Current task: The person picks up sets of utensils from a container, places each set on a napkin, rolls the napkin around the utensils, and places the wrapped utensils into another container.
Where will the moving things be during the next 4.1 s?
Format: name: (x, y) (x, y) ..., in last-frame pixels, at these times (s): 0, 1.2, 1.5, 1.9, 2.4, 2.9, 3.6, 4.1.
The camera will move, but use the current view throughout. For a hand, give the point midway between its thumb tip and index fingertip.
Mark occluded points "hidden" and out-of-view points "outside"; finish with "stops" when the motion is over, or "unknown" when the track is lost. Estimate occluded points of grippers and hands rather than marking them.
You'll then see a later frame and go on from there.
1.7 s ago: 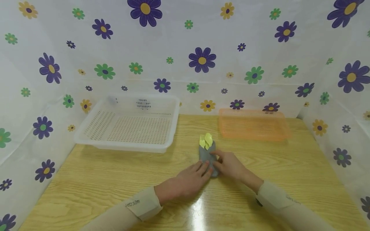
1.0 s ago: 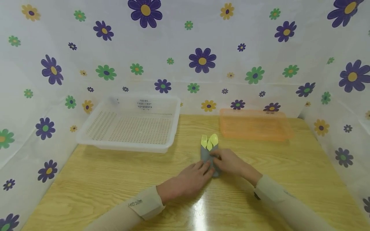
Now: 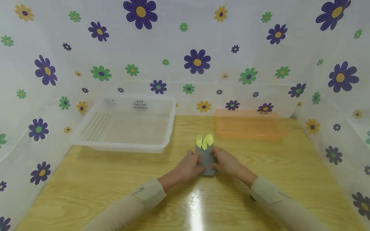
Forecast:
gray napkin wrapped around yellow utensils: (206, 156) (206, 155) (205, 154) (204, 154) (204, 139) (206, 126) stops
left hand: (196, 162) (195, 163) (195, 160) (197, 161) (197, 147) (200, 135) stops
right hand: (204, 157) (205, 161) (204, 161) (203, 160) (204, 147) (207, 135) (206, 137) (205, 139)

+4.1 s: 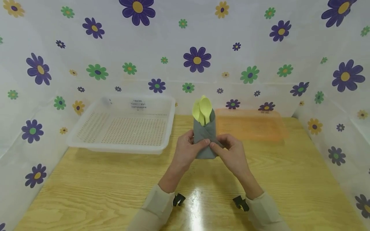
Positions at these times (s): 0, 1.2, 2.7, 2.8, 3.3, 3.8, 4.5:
gray napkin wrapped around yellow utensils: (205, 129) (197, 128) stops
left hand: (200, 134) (194, 130) (196, 130) (196, 131) (195, 129) stops

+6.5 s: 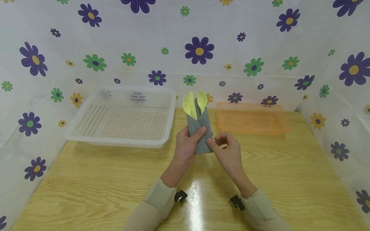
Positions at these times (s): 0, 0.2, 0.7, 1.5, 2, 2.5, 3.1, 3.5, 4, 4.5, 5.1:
gray napkin wrapped around yellow utensils: (199, 124) (199, 124) (201, 125) (203, 126) (204, 125) (205, 124) (206, 124) (199, 126) (187, 126) (168, 120) (150, 107)
left hand: (197, 125) (197, 126) (198, 128) (197, 127) (198, 127) (199, 128) (198, 127) (195, 131) (183, 131) (164, 125) (147, 112)
right hand: (204, 138) (206, 136) (205, 135) (204, 136) (204, 135) (203, 136) (205, 135) (200, 137) (191, 137) (179, 130) (160, 129)

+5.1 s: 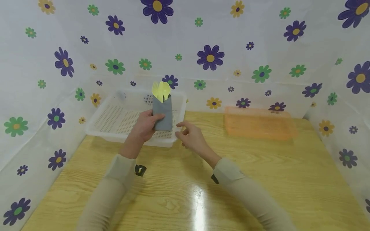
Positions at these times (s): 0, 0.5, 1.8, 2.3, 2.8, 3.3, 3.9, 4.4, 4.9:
gray napkin wrapped around yellow utensils: (162, 108) (163, 112) (168, 124) stops
left hand: (160, 113) (160, 115) (161, 128) (164, 127) (165, 128) (166, 129) (164, 129) (158, 126) (161, 131)

